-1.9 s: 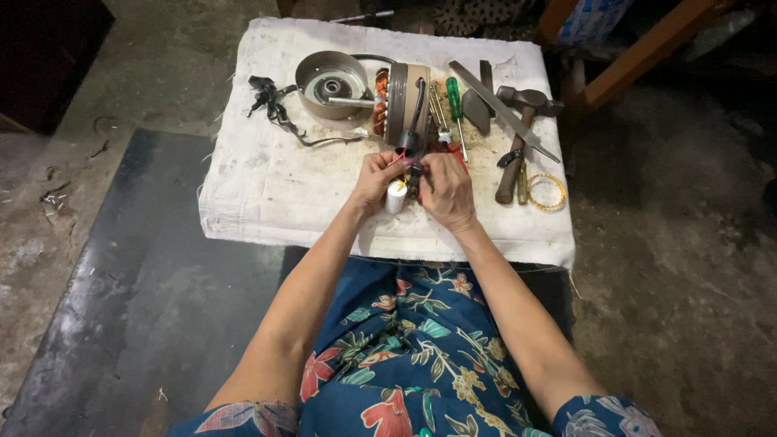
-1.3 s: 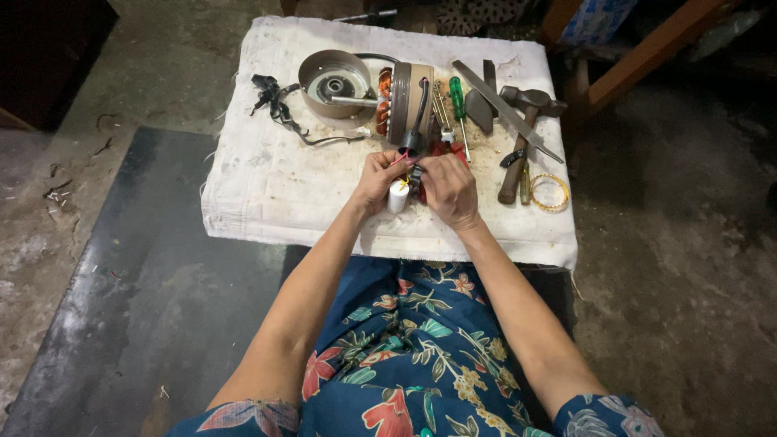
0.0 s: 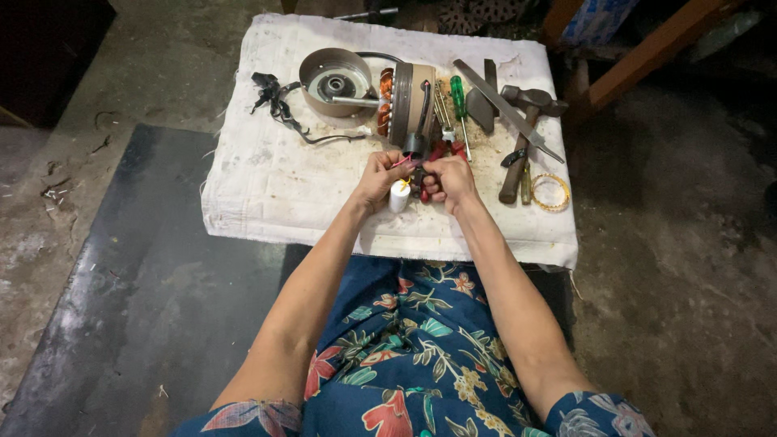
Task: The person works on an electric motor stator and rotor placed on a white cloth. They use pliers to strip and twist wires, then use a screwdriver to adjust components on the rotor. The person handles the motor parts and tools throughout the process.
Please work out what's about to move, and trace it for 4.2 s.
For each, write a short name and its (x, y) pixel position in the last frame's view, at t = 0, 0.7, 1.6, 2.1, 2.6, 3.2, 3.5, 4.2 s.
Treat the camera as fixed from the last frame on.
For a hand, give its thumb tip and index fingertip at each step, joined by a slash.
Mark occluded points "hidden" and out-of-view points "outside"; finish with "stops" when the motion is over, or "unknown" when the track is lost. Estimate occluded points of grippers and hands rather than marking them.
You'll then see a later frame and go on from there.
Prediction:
left hand: (412, 168)/(410, 169) (417, 168)/(417, 164) (411, 168)/(407, 163) (405, 164)/(409, 159) (405, 153)/(405, 157) (408, 166)/(407, 162) stops

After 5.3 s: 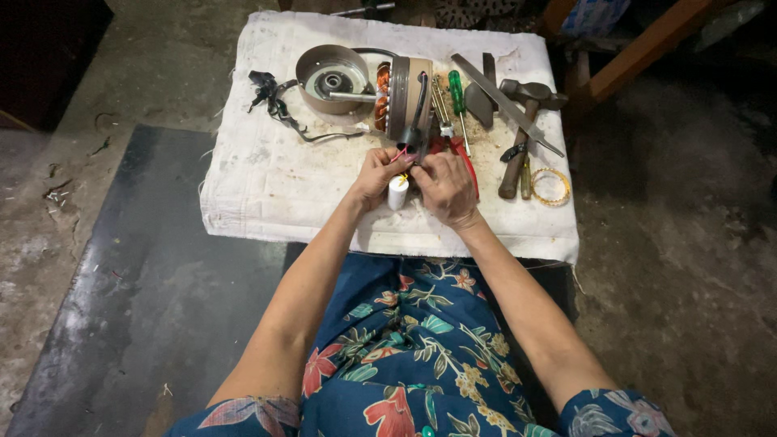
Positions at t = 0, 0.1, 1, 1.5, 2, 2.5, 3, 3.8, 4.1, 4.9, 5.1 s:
right hand: (419, 174)/(416, 168) (417, 173)/(415, 168) (420, 163)/(426, 162) (429, 157)/(430, 159) (423, 157)/(426, 158) (422, 154)/(425, 154) (429, 149)/(431, 148) (452, 151)/(448, 151) (426, 169)/(429, 162) (419, 164)/(423, 161) (422, 163)/(428, 162)

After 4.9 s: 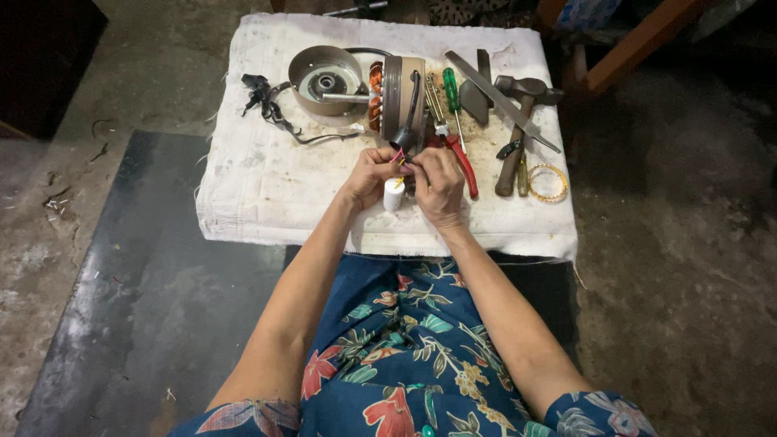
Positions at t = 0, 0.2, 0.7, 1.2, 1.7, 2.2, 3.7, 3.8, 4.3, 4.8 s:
right hand: (414, 164)/(418, 162) (417, 163)/(423, 162) (413, 161)/(422, 160) (411, 164)/(419, 167) (412, 165)/(417, 169) (412, 171)/(414, 173) (429, 173)/(434, 165) (430, 174)/(433, 156) (422, 179)/(422, 159) (425, 174)/(420, 155)

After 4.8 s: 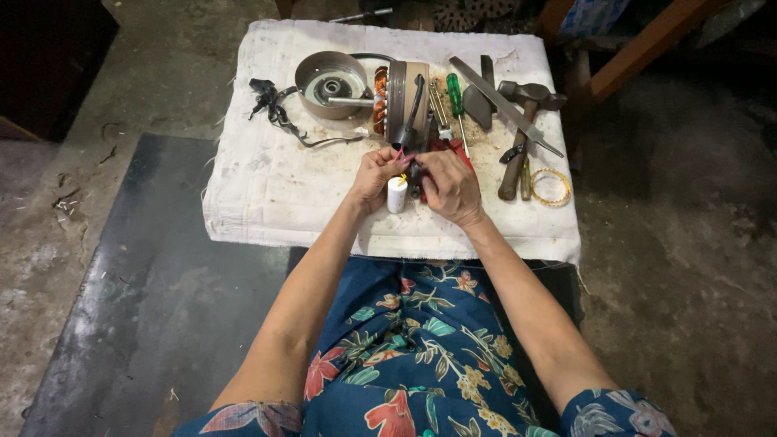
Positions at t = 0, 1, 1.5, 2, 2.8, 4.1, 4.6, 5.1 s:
right hand: (428, 176)/(423, 157) (429, 172)/(425, 161) (427, 154)/(429, 161) stops

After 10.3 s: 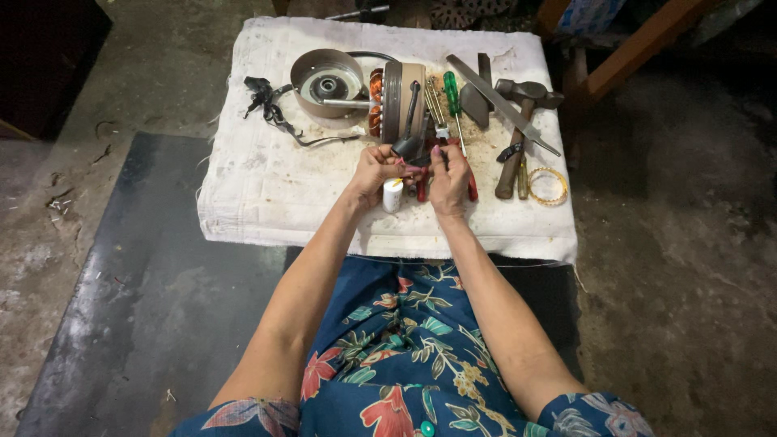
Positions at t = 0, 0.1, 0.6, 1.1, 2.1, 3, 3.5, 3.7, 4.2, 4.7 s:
strip of black electrical tape: (426, 159) (428, 158) (442, 146) (508, 155) hidden (490, 175) (497, 179) (497, 176) (510, 172) (521, 162)
right hand: (435, 147)/(431, 157) (438, 147)/(433, 157) (446, 145)/(443, 154) (526, 154)/(528, 154) (532, 155)/(533, 156) (472, 182)/(504, 166) (510, 170)/(514, 168) (514, 170)/(515, 163) (504, 178)/(510, 159) (506, 168)/(514, 149)

